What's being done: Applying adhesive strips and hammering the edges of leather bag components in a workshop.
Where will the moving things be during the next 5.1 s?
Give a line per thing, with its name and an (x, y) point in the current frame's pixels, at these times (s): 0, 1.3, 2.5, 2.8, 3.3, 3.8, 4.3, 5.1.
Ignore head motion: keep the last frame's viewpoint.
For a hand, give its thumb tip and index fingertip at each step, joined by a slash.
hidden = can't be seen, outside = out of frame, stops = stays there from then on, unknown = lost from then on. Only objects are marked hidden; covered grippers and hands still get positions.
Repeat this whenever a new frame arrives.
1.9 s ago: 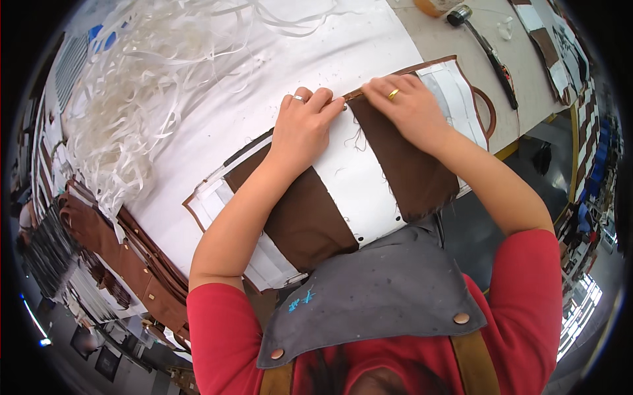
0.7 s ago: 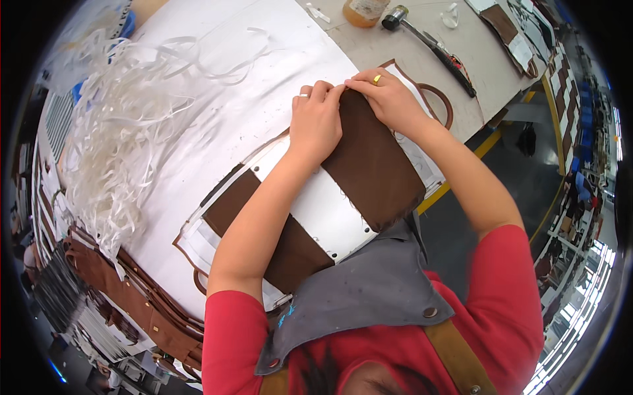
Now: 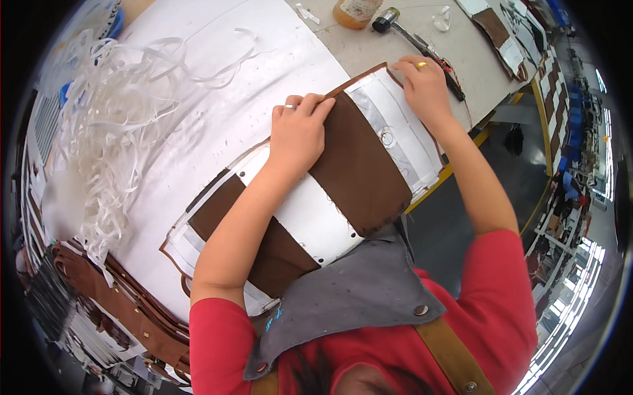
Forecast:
brown and white leather bag panel: (307, 209) (309, 209) (309, 205) (311, 196) (333, 171) (334, 175) stops
left hand: (313, 121)/(327, 99) (245, 167)/(250, 159) (228, 185)/(239, 172) (224, 181)/(235, 170) (242, 153)/(245, 140) (252, 164)/(264, 144) (240, 161)/(236, 153) (235, 177)/(247, 158)
right hand: (405, 77)/(395, 69) (275, 156)/(257, 148) (272, 173)/(254, 169) (314, 111)/(305, 103) (304, 102)/(289, 91) (289, 145)/(267, 136) (281, 153)/(258, 153) (275, 144)/(259, 139)

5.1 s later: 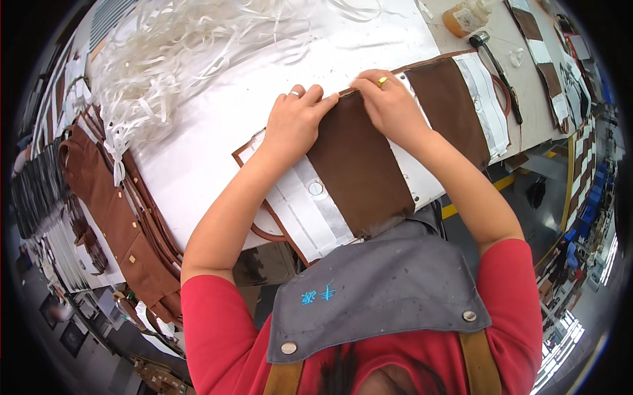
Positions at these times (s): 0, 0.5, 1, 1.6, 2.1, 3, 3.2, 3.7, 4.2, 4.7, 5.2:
left hand: (312, 113)/(333, 99) (297, 121)/(315, 107) (291, 118)/(297, 107) (293, 118)/(296, 111) (284, 115)/(282, 118) (282, 124)/(286, 122) (278, 130)/(287, 125) (280, 133)/(293, 123) (273, 126)/(272, 125) (273, 129)/(275, 126) (270, 139)/(281, 129)
right hand: (368, 95)/(355, 84) (351, 112)/(331, 97) (336, 115)/(322, 104) (346, 104)/(334, 98) (324, 119)/(297, 117) (326, 125)/(302, 118) (327, 121)/(304, 112) (350, 108)/(328, 101) (313, 125)/(291, 124) (316, 126)/(289, 123) (324, 126)/(299, 120)

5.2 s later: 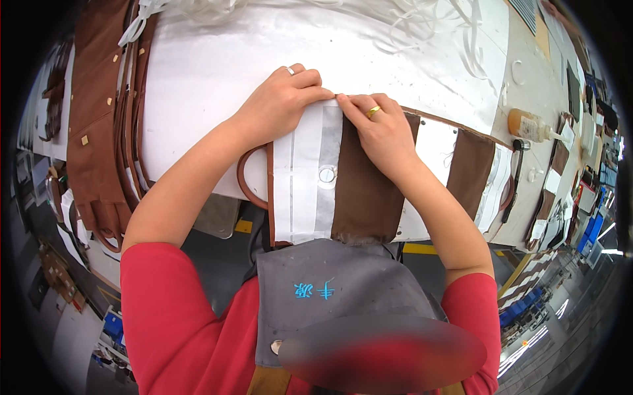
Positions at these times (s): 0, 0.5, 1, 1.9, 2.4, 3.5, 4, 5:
left hand: (308, 98)/(325, 96) (305, 91)/(307, 85) (315, 89)/(312, 91) (296, 107)/(309, 95) (295, 139)/(302, 113) (301, 137)/(305, 116) (299, 138)/(301, 113) (301, 134)/(299, 114)
right hand: (362, 120)/(347, 100) (348, 112)/(334, 95) (342, 109)/(325, 95) (343, 109)/(333, 101) (329, 103)/(314, 90) (313, 87)/(310, 81) (312, 106)/(305, 98) (303, 97)/(299, 90)

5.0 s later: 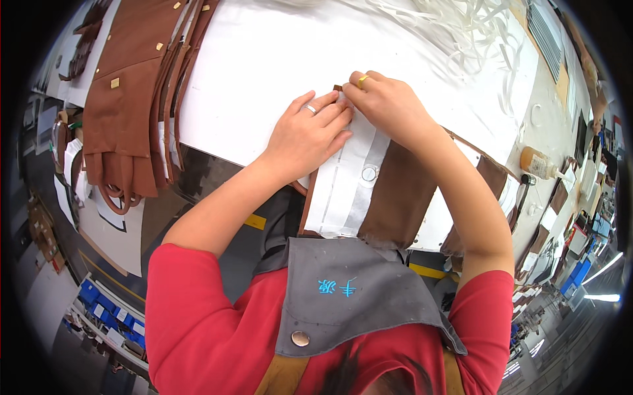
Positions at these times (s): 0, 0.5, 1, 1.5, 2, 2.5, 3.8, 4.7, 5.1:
left hand: (345, 132)/(347, 113) (346, 133)/(348, 113) (344, 133)/(344, 113) (342, 134)/(349, 105) (347, 135)/(354, 103) (343, 139)/(345, 106) (359, 137)/(369, 106) (354, 136)/(359, 104) (354, 133)/(358, 103)
right hand: (354, 98)/(352, 91) (363, 93)/(356, 87) (357, 106)/(344, 96) (374, 104)/(368, 94) (375, 123)/(364, 106) (375, 117)/(359, 99) (383, 108)/(382, 103) (377, 127)/(368, 109) (412, 107)/(402, 98)

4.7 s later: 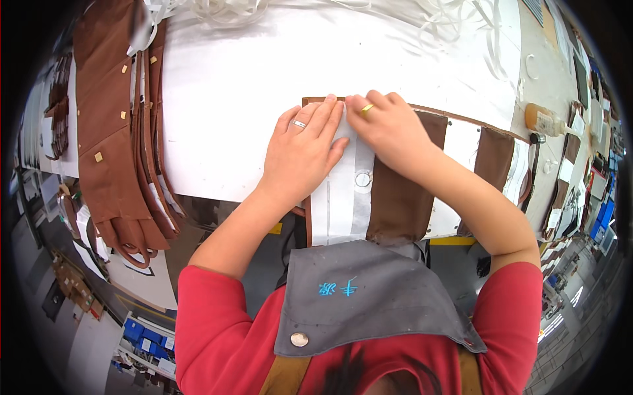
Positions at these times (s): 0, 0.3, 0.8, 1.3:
left hand: (342, 139)/(337, 105) (341, 136)/(337, 104) (352, 137)/(357, 106) (348, 132)/(357, 102)
right hand: (363, 123)/(349, 107) (394, 93)/(381, 85) (374, 104)/(370, 95) (372, 98)/(372, 92)

